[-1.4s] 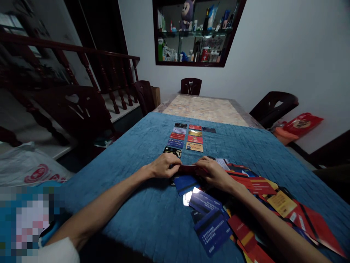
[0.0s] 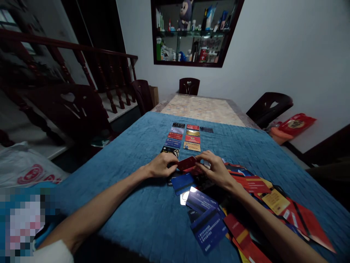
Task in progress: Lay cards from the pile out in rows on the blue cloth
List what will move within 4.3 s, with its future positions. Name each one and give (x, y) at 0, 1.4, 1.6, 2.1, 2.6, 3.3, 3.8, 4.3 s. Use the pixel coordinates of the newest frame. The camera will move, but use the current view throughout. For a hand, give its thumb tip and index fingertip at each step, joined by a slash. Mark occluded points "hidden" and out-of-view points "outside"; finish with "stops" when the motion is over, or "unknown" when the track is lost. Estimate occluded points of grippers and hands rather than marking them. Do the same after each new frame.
red card with gold markings: (187, 164) (191, 167) (190, 165) (190, 155) (192, 152) (192, 155) stops
left hand: (176, 166)/(180, 168) (179, 167)/(180, 169) (177, 166)/(179, 168) (181, 154)/(182, 152) (183, 152)/(187, 145) (184, 154)/(185, 153) (184, 156)/(183, 157) (183, 156)/(184, 157)
right hand: (196, 162)/(194, 163) (199, 168)/(193, 167) (200, 165)/(196, 166) (201, 157)/(197, 153) (201, 153)/(198, 149) (199, 155)/(197, 154) (199, 156)/(197, 156) (197, 158)/(197, 158)

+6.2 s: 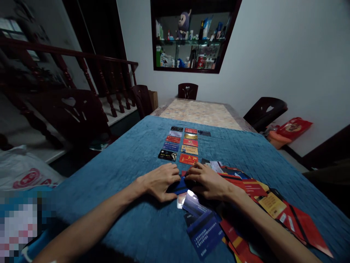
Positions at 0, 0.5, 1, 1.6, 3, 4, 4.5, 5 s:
dark blue card: (180, 186) (182, 181) (182, 173) (181, 169) (183, 165) (179, 148) (173, 144) (171, 145)
left hand: (176, 197)/(177, 186) (174, 186)/(176, 185) (175, 172)/(176, 178) (172, 170)/(176, 174) (173, 161)/(179, 159) (171, 153)/(178, 138) (166, 147)/(173, 138) (165, 149)/(170, 142)
right hand: (194, 190)/(184, 182) (192, 184)/(186, 182) (191, 174)/(187, 175) (192, 172)/(186, 170) (193, 168)/(187, 160) (185, 155)/(185, 143) (177, 149)/(179, 140) (176, 150)/(176, 144)

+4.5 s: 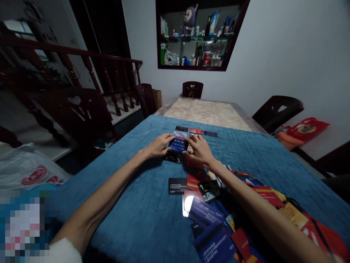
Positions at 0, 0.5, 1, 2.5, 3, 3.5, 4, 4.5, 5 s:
red card with lines of text: (265, 195) (265, 195) (265, 195) (265, 195) (265, 195) (265, 195) (236, 192) (231, 191) (232, 192)
left hand: (171, 148)/(178, 139) (170, 149)/(175, 143) (170, 150)/(174, 144) (174, 147)/(178, 146) (193, 170)/(197, 167) (220, 230)/(221, 207) (212, 216)/(218, 206) (227, 202)/(229, 190) (223, 201)/(222, 193)
right hand: (182, 150)/(184, 141) (181, 151)/(181, 144) (181, 152)/(182, 147) (186, 152)/(185, 148) (209, 168)/(205, 166) (236, 199)/(229, 185) (234, 199)/(226, 188) (235, 197)/(228, 186) (230, 201)/(223, 187)

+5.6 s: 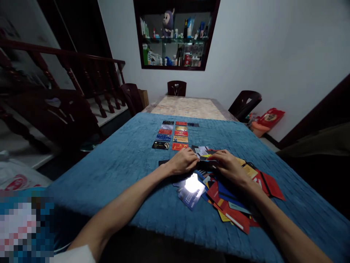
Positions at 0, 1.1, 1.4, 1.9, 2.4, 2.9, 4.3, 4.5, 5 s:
red card with lines of text: (207, 161) (201, 157) (199, 155) (195, 156) (196, 153) (193, 151) (186, 128) (182, 124) (182, 119)
left hand: (198, 161)/(197, 164) (198, 159)/(201, 157) (201, 157)/(201, 157) (192, 154)/(194, 154) (186, 155)/(188, 153) (185, 156)/(193, 150) (179, 137)/(186, 129) (178, 131)/(182, 124) (176, 124)/(179, 121)
right hand: (212, 162)/(207, 161) (211, 157)/(204, 155) (205, 157)/(198, 155) (205, 158)/(202, 152) (208, 158)/(202, 155) (206, 159)/(201, 152) (193, 139)/(190, 129) (190, 132)/(188, 124) (188, 125)/(186, 122)

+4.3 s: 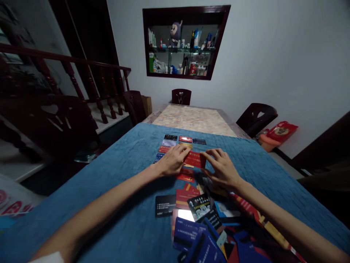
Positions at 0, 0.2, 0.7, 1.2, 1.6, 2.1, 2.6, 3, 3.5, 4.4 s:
red card with lines of text: (195, 159) (189, 149) (188, 138) (186, 138) (185, 139) (186, 139) (187, 139) stops
left hand: (184, 163)/(192, 152) (182, 152)/(188, 143) (180, 141)/(184, 137) (180, 140)/(182, 138) (179, 141)/(180, 141) (179, 140)/(182, 140) (190, 144)/(193, 141) (211, 170)/(216, 167) (240, 208)/(244, 205) (225, 224)/(226, 212)
right hand: (202, 167)/(198, 153) (197, 155)/(195, 144) (194, 142)/(191, 138) (191, 140)/(189, 139) (190, 141)/(188, 139) (192, 142)/(189, 139) (203, 144)/(198, 141) (216, 157)/(210, 154) (239, 181)/(232, 176) (236, 217)/(227, 205)

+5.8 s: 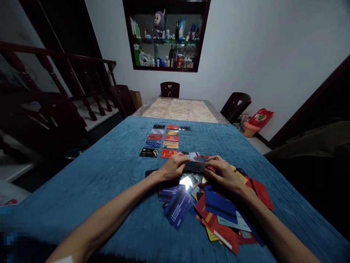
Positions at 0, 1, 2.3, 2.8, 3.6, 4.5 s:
light blue patterned card: (195, 167) (194, 163) (196, 162) (194, 149) (187, 134) (185, 133)
left hand: (185, 163)/(193, 163) (183, 164)/(191, 159) (188, 166)/(194, 155) (186, 154)/(191, 146) (180, 137)/(182, 134) (180, 135)/(180, 135)
right hand: (206, 169)/(203, 171) (205, 168)/(200, 159) (205, 168)/(201, 157) (202, 154)/(199, 146) (192, 138)/(192, 135) (190, 137)/(190, 134)

